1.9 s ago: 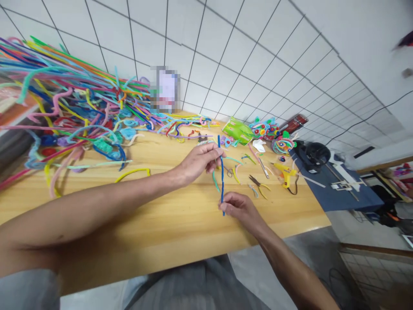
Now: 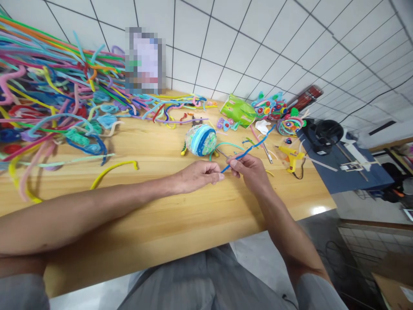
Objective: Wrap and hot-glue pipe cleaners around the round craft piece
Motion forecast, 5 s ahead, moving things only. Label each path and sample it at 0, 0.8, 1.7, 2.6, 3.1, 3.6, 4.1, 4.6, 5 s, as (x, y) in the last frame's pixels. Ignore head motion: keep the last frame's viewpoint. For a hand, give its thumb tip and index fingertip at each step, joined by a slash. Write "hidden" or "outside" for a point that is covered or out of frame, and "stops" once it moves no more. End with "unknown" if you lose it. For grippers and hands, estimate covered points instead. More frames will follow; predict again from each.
dark blue pipe cleaner: (247, 152) (251, 151) (240, 127) (230, 121) (231, 121) (231, 121) (231, 121) stops
left hand: (229, 179)/(215, 181) (224, 175)/(210, 181) (218, 161)/(211, 155) (207, 149)/(204, 129) (206, 148)/(204, 130) (205, 144)/(203, 130) stops
right hand: (229, 160)/(228, 164) (224, 162)/(227, 166) (219, 138)/(223, 143) (209, 134)/(213, 135) (210, 133)/(214, 135) (209, 134)/(213, 134) (208, 135)/(213, 132) stops

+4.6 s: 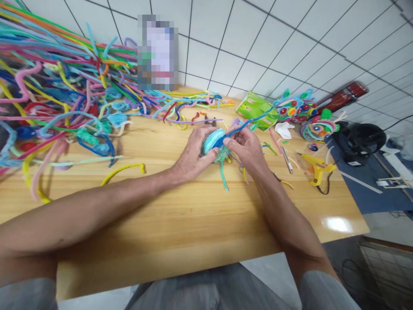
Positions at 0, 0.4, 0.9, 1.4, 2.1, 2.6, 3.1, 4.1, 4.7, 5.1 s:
dark blue pipe cleaner: (248, 123) (247, 124) (246, 123) (246, 123) (236, 133) (226, 139) (225, 139) (222, 138) (222, 138) (223, 141)
right hand: (220, 140)/(226, 134) (220, 140)/(226, 135) (220, 140)/(225, 135) (220, 140)/(225, 134) (233, 135)/(231, 132) (230, 140)/(229, 141) (230, 140)/(226, 142) (215, 158)/(223, 137) (217, 159)/(223, 137) (217, 164)/(220, 144)

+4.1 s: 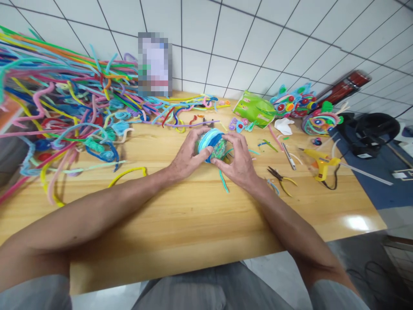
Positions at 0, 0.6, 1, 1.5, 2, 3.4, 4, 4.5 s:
round blue and teal striped craft piece: (212, 146) (213, 146) (213, 150) (213, 150) (214, 150) (215, 151) stops
dark blue pipe cleaner: (218, 138) (218, 138) (219, 141) (220, 143) (220, 143) (220, 143) (222, 143) (224, 145)
left hand: (213, 150)/(211, 131) (214, 153)/(210, 130) (214, 151)/(210, 135) (216, 156)/(215, 136) (215, 159)/(215, 136) (211, 155)/(216, 152) stops
right hand: (213, 159)/(219, 137) (215, 159)/(219, 137) (215, 164)/(216, 144) (217, 165)/(220, 144) (218, 165)/(218, 145) (216, 167)/(218, 144) (230, 150)/(221, 145) (232, 149)/(227, 141)

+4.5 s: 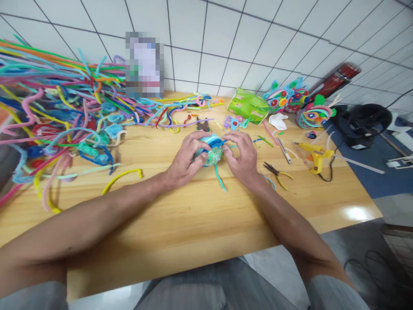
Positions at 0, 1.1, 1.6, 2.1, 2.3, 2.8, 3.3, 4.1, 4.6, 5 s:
dark blue pipe cleaner: (218, 143) (219, 138) (215, 140) (212, 139) (215, 138) stops
yellow hot glue gun: (318, 155) (318, 155) (318, 155) (308, 144) (292, 139) (235, 154) stops
left hand: (206, 154)/(210, 151) (205, 150)/(210, 145) (206, 151)/(210, 144) (208, 151)/(212, 134) stops
right hand: (226, 146)/(221, 138) (280, 131)/(271, 134) unknown

